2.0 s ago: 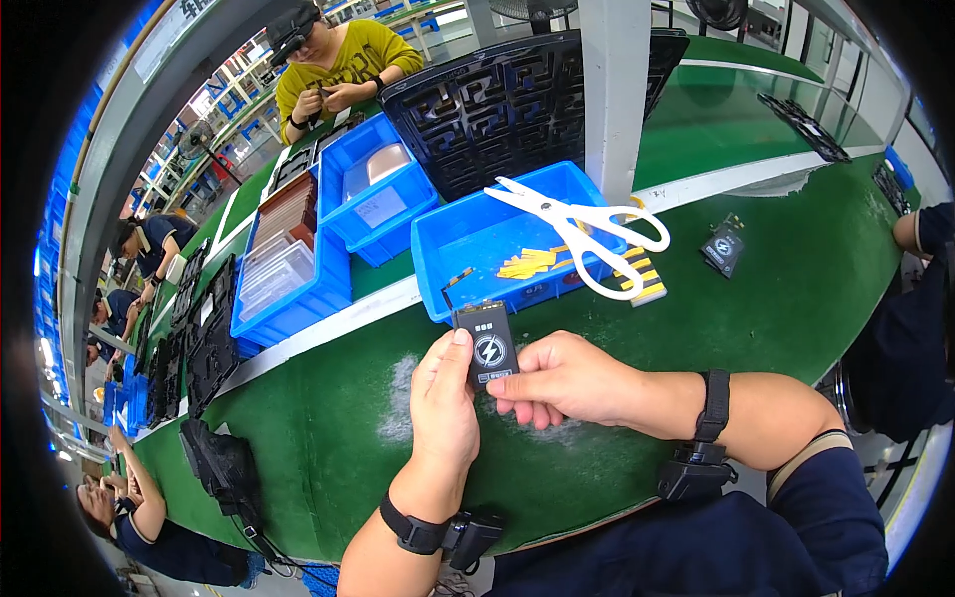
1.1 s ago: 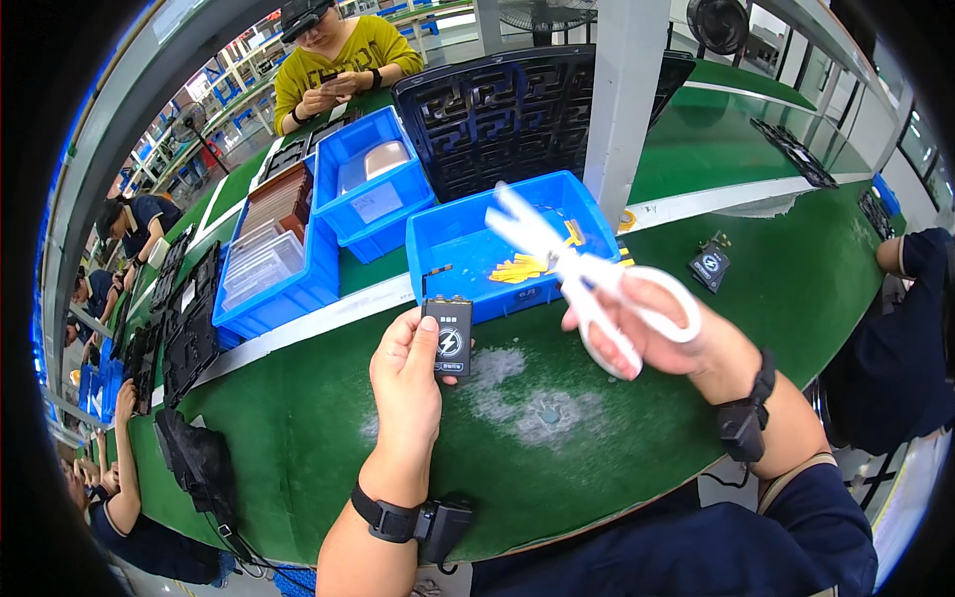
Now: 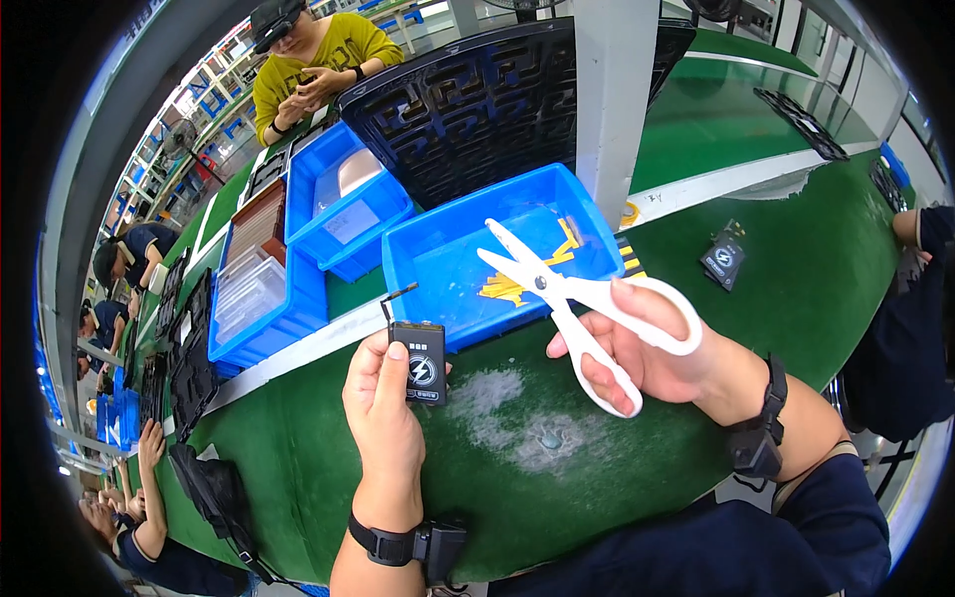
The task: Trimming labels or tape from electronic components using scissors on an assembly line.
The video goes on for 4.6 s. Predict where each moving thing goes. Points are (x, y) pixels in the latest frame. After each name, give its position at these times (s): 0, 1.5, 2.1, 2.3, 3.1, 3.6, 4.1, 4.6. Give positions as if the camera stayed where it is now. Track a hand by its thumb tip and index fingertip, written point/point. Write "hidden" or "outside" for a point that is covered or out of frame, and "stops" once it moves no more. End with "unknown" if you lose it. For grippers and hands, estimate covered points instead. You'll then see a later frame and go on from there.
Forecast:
white scissors: (573, 298) (550, 335) (550, 336) stops
black battery with lightning logo: (419, 363) (452, 317) (410, 321) (405, 340) (444, 348) stops
left hand: (393, 343)/(410, 334) (432, 293)/(439, 290) (384, 295)/(394, 293) (384, 309)/(397, 309) (429, 311)/(448, 316) (434, 313)/(450, 310) stops
right hand: (613, 286)/(569, 350) (591, 385)/(606, 318) (585, 394)/(596, 318) (576, 401)/(593, 366) (571, 403)/(554, 367) (573, 405)/(552, 362) (569, 403)/(552, 353) (570, 399)/(558, 356)

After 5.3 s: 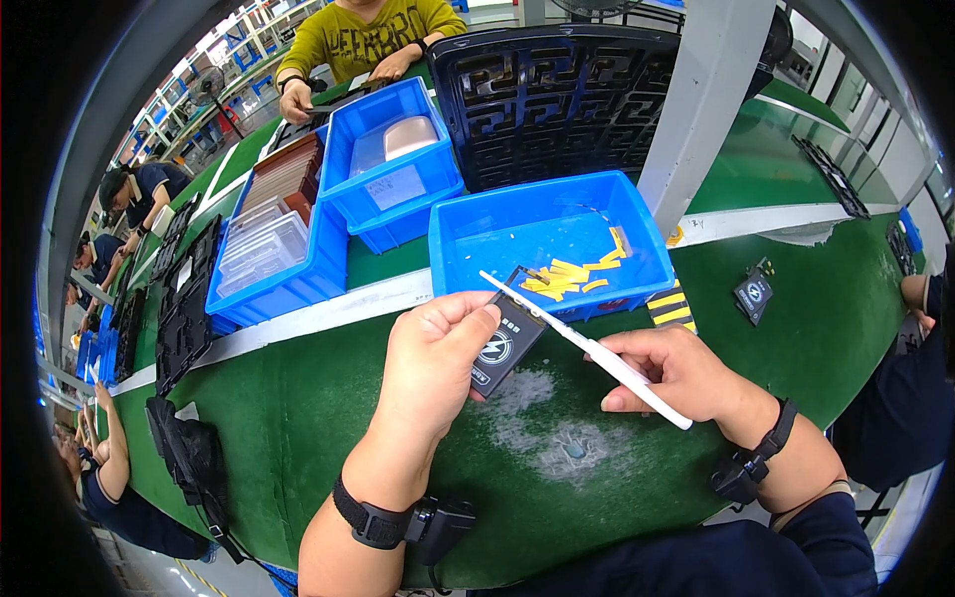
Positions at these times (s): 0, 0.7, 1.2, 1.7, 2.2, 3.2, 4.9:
white scissors: (589, 348) (601, 328) (595, 334) (591, 336) (591, 333) (629, 230) (629, 230)
black battery with lightning logo: (500, 343) (509, 326) (512, 329) (519, 333) (514, 331) (470, 331) (554, 422)
left hand: (492, 307)/(510, 309) (490, 305)/(488, 290) (496, 317)/(498, 300) (501, 328)/(507, 312) (495, 317)/(497, 301) (456, 304)/(454, 299) (546, 397)/(540, 383)
right hand: (603, 414)/(595, 361) (630, 382)/(649, 314) (633, 385)/(650, 313) (634, 388)/(650, 316) (634, 377)/(651, 324) (628, 298)/(624, 267) (591, 391)/(601, 386)

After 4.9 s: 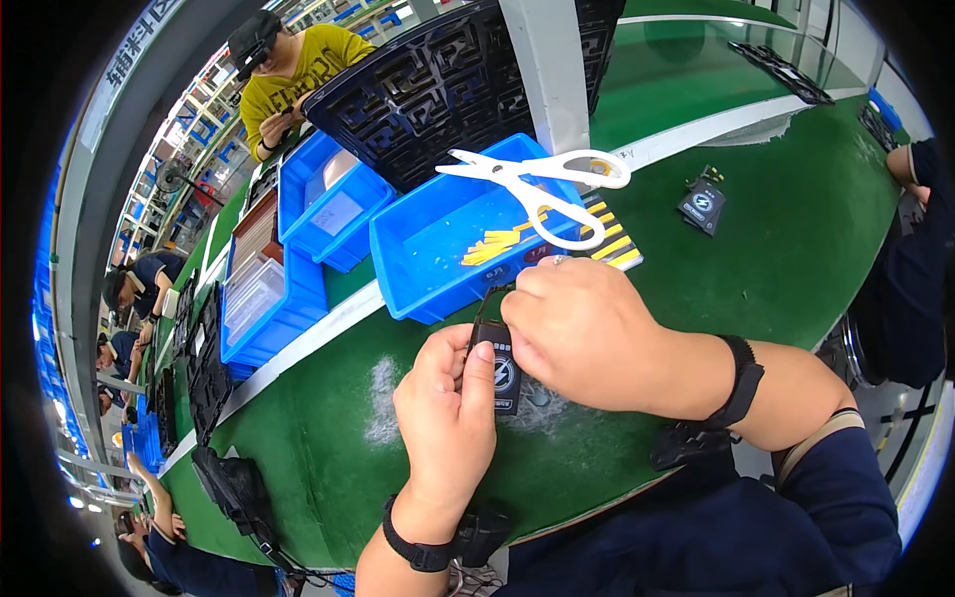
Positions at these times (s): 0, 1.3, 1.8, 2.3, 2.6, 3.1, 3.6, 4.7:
black battery with lightning logo: (497, 369) (490, 365) (491, 366) (576, 239) (707, 187) (705, 203) hidden hidden
left hand: (484, 348)/(479, 337) (474, 345)/(474, 329) (474, 344)/(476, 328) (460, 333)/(442, 307) (427, 324)/(408, 293) (430, 326)/(417, 285) (431, 329)/(420, 287) (416, 307)/(418, 289)
right hand: (524, 333)/(530, 326) (499, 313)/(496, 328) (497, 320)/(497, 322) (592, 199)/(586, 199) (715, 161)/(716, 165) (722, 191)/(702, 174) (718, 216)/(680, 203) (678, 209)/(657, 191)

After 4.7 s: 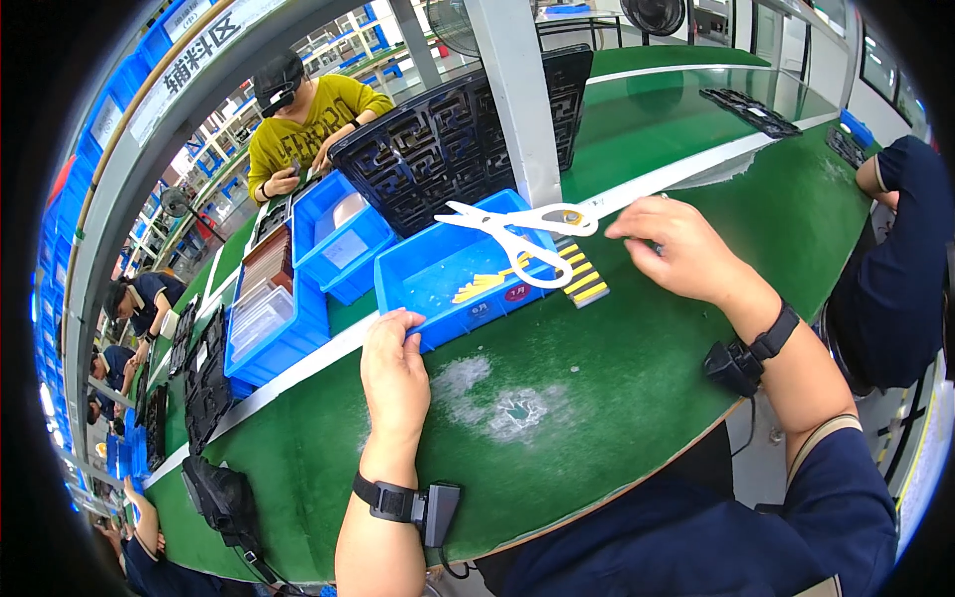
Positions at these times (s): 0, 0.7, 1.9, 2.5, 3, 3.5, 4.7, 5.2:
left hand: (409, 340)/(412, 323) (421, 329)/(412, 327) (448, 289)/(445, 284) (453, 283)/(451, 274) (455, 283)/(455, 275) (448, 291)/(449, 285) (417, 355)/(409, 330) (410, 353)/(392, 324)
right hand: (635, 245)/(617, 232) (560, 253)/(551, 223) (587, 187)/(577, 169) unknown

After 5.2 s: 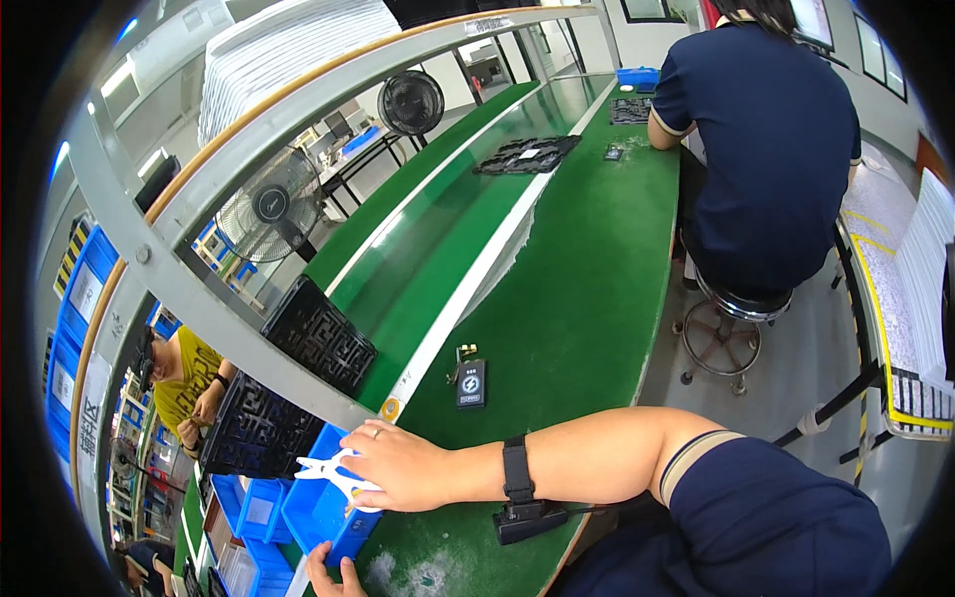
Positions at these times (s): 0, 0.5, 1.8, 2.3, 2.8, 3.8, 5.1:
white scissors: (343, 473) (343, 473) (343, 473) (343, 473) (345, 470) (381, 537) (384, 537)
black battery with lightning logo: (613, 154) (613, 154) (358, 464) outside (299, 595) (296, 586) (291, 595)
left hand: (345, 563)/(322, 547) (342, 575)/(320, 560) (343, 573)/(334, 561) (334, 575)/(348, 566) (320, 568)/(337, 562) (320, 561)/(330, 551) (322, 562)/(332, 550)
right hand: (360, 501)/(347, 458) (568, 208)/(572, 203) (426, 437)/(421, 439) (355, 581)/(376, 587) (383, 485)/(367, 456) (402, 567)/(398, 541) (408, 565)/(395, 539)

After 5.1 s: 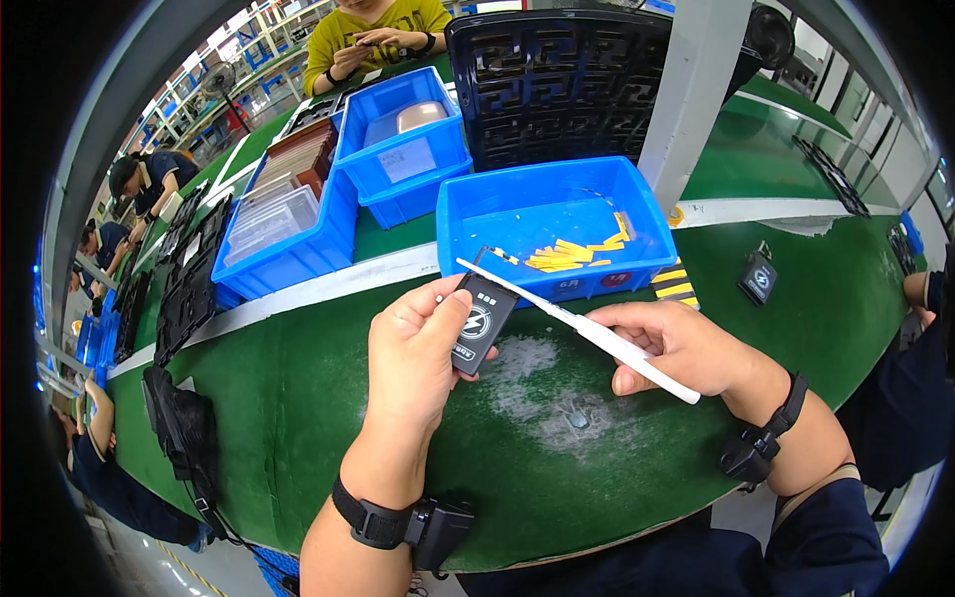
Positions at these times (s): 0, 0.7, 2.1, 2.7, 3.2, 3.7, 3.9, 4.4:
white scissors: (582, 325) (577, 325) (576, 317) (576, 318) (575, 318) (578, 317) (576, 317) (583, 301)
black battery with lightning logo: (477, 322) (474, 322) (485, 323) (491, 325) (490, 325) (495, 326) (494, 326) (448, 312)
left hand: (464, 288)/(480, 282) (461, 289)/(478, 281) (472, 289)/(492, 282) (479, 290)/(497, 285) (477, 291)/(495, 284) (481, 291)/(501, 285) (482, 292)/(498, 281) (431, 280)/(445, 274)
right hand: (606, 389)/(582, 338) (599, 385)/(581, 341) (597, 382)/(579, 332) (595, 388)/(581, 335) (594, 393)/(582, 329) (594, 386)/(584, 329) (594, 385)/(584, 329) (599, 387)/(618, 305)

